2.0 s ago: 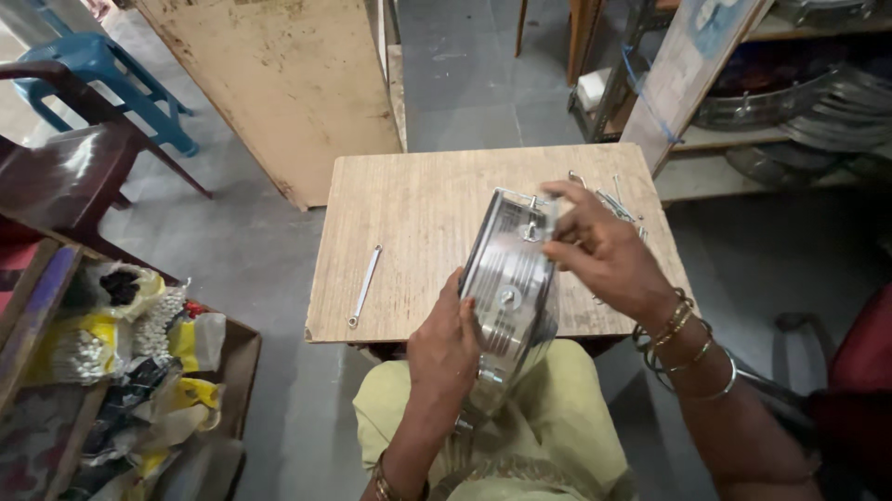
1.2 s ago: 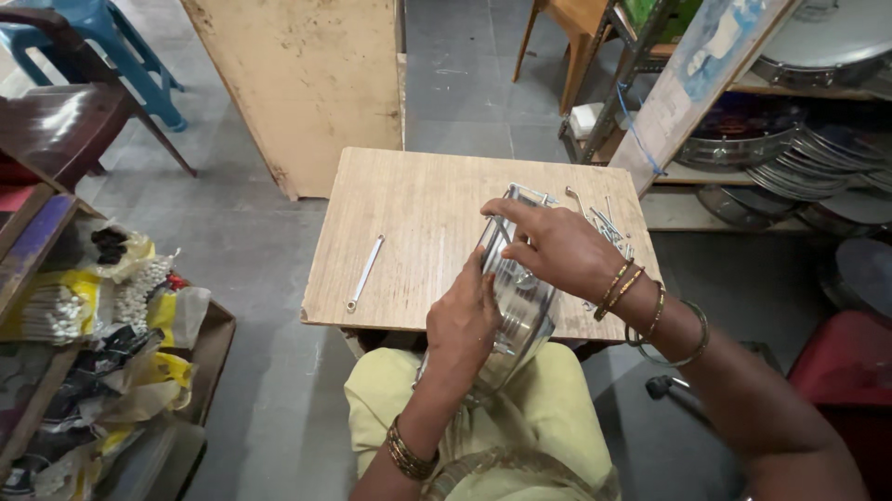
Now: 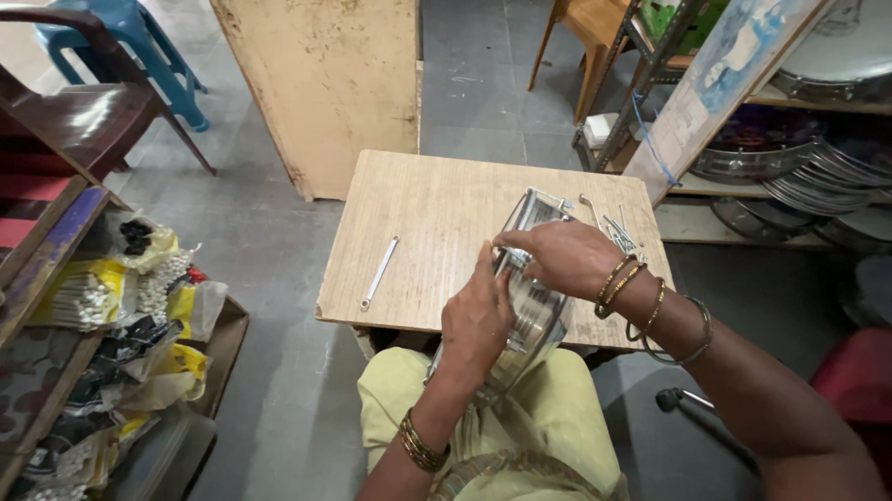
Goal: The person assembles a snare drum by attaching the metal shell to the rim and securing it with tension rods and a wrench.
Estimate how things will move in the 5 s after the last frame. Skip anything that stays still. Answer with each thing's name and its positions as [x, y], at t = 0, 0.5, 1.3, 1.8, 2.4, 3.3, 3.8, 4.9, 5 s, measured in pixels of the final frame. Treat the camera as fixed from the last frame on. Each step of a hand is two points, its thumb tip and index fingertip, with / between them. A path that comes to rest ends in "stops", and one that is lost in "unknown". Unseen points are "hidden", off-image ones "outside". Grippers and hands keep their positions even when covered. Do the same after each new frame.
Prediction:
chrome snare drum: [519, 295] [522, 288] [525, 275] [529, 265] [536, 267] [516, 282] [512, 287] [522, 284] [525, 286]
silver hooked tension rod: [513, 253] [518, 256] [511, 226] [510, 223] [525, 217] [501, 228] [504, 236] [513, 238] [516, 238]
left hand: [505, 273]/[484, 239] [497, 269]/[486, 228] [492, 234]/[480, 199] [492, 236]/[479, 204] [503, 232]/[489, 199] [480, 244]/[464, 212] [481, 251]/[464, 218] [493, 251]/[475, 220] [494, 252]/[476, 220]
right hand: [529, 274]/[501, 240] [542, 256]/[541, 217] [587, 310]/[589, 305] [565, 288]/[560, 277] [566, 294]/[568, 296] [569, 252]/[571, 235] [540, 249]/[543, 233] [549, 244]/[551, 235] [551, 244]/[553, 237]

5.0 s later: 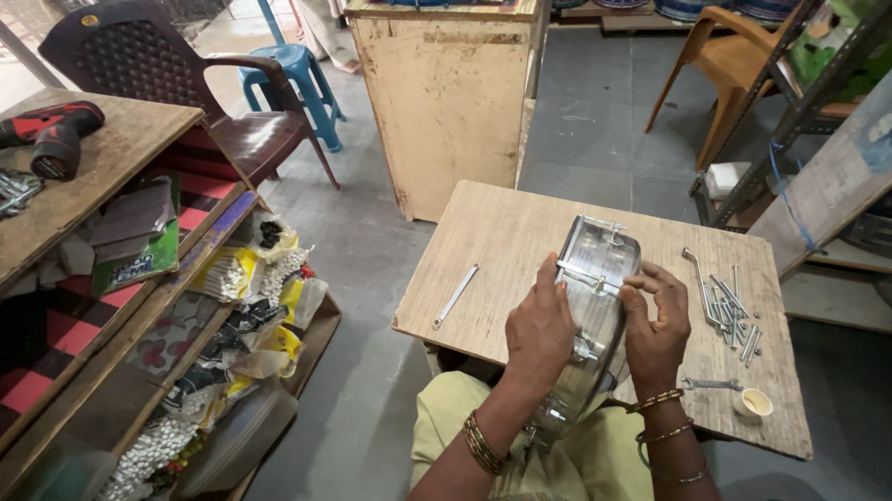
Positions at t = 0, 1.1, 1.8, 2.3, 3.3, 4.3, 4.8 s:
right hand: [624, 288]/[628, 281] [618, 289]/[630, 280] [617, 292]/[631, 283] [624, 284]/[652, 254] [609, 293]/[615, 287] [605, 290]/[616, 279] [605, 286]/[610, 280]

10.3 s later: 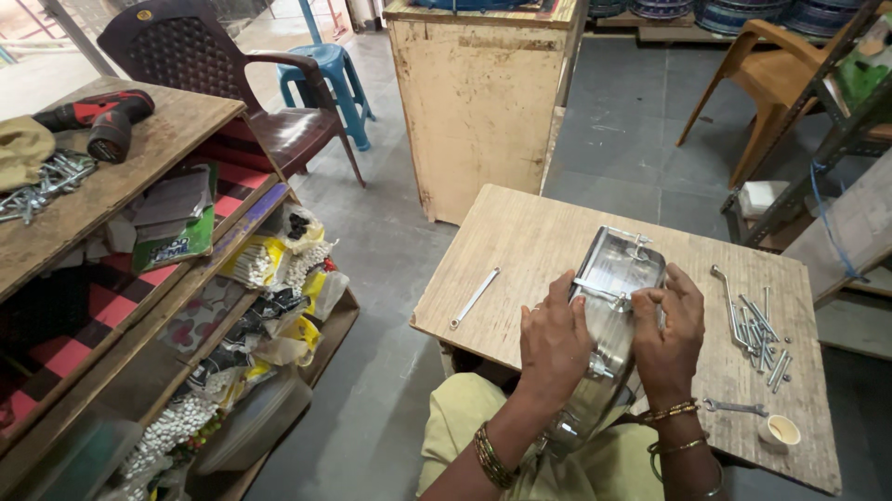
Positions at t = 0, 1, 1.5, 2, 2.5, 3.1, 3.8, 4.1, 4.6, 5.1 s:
chrome snare drum: [608, 337] [606, 334] [609, 337] [610, 339] [606, 339] [604, 340] [603, 348] [600, 352] [602, 355] [601, 360]
silver hooked tension rod: [601, 291] [600, 288] [603, 289] [603, 291] [605, 291] [604, 305] [604, 307] [603, 312] [614, 316] [627, 320]
left hand: [580, 302]/[569, 273] [580, 300]/[568, 271] [581, 299]/[571, 271] [585, 302]/[572, 273] [586, 305]/[571, 272] [587, 308]/[567, 263] [589, 316]/[564, 269] [589, 317]/[564, 271] [598, 321]/[575, 273] [607, 323]/[584, 278]
right hand: [634, 298]/[640, 291] [633, 295]/[637, 289] [630, 303]/[639, 293] [634, 304]/[638, 294] [634, 299]/[639, 293] [626, 315]/[631, 301] [620, 319]/[626, 303] [625, 317]/[626, 308] [639, 323]/[638, 312] [650, 326]/[652, 318]

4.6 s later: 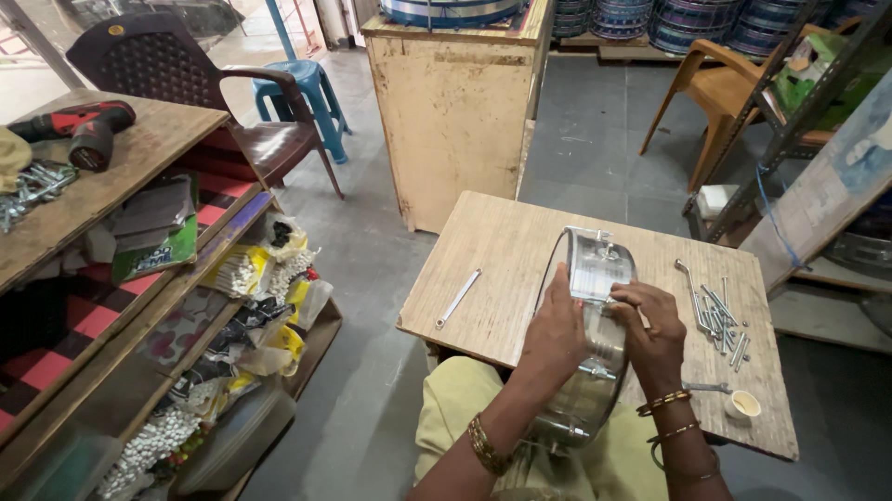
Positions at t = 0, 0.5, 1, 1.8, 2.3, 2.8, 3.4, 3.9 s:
silver hooked tension rod: [595, 299] [607, 302] [593, 302] [585, 299] [582, 291] [574, 349] [578, 370] [572, 370]
left hand: [581, 304]/[558, 262] [589, 305]/[566, 266] [577, 308]/[555, 269] [572, 305]/[547, 265] [569, 296]/[550, 258] [564, 302]/[553, 272] [556, 318]/[548, 284] [546, 318]/[542, 284]
right hand: [618, 304]/[616, 294] [627, 307]/[629, 300] [613, 312]/[617, 300] [609, 303]/[608, 296] [606, 299]/[607, 292] [591, 358]/[595, 346] [687, 361]/[689, 356] [662, 352]/[663, 352]

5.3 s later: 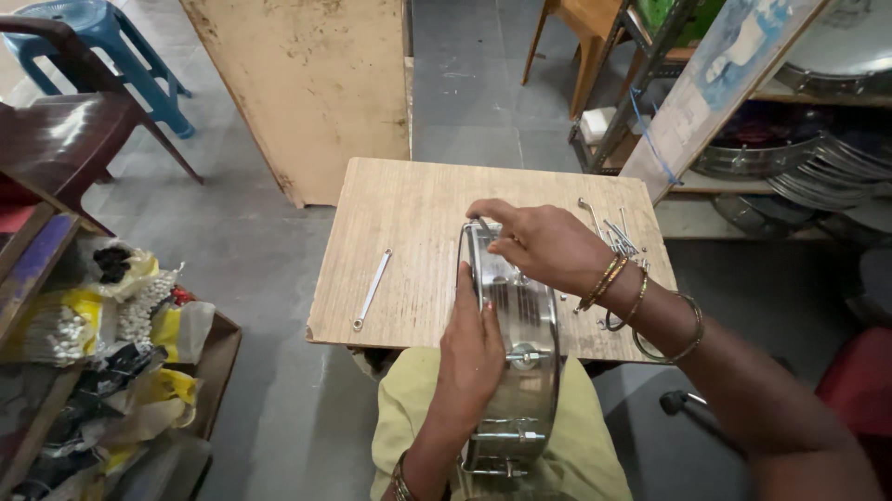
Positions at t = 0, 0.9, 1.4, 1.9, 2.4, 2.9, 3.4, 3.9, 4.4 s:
chrome snare drum: [510, 341] [510, 343] [514, 337] [510, 331] [515, 338] [516, 337] [514, 337] [514, 325] [513, 323]
silver hooked tension rod: [527, 356] [525, 354] [516, 359] [499, 354] [510, 355] [520, 354] stops
silver hooked tension rod: [485, 227] [497, 268] [500, 272] [482, 271] [492, 271] [506, 270] [504, 268] stops
small metal nut: [563, 296] [563, 296] [563, 296] [578, 322] [565, 305] [541, 273] [537, 271] hidden hidden
left hand: [488, 303]/[461, 262] [486, 299]/[461, 254] [483, 312]/[457, 270] [466, 300]/[446, 262] [475, 302]/[451, 264] [483, 302]/[461, 263] stops
right hand: [491, 250]/[475, 209] [517, 253]/[504, 240] [596, 288]/[595, 280] [582, 324]/[582, 324] [571, 282]/[571, 275] [547, 276]/[543, 260] [542, 275]/[536, 260] [543, 270]/[539, 258] [537, 263]/[534, 255]

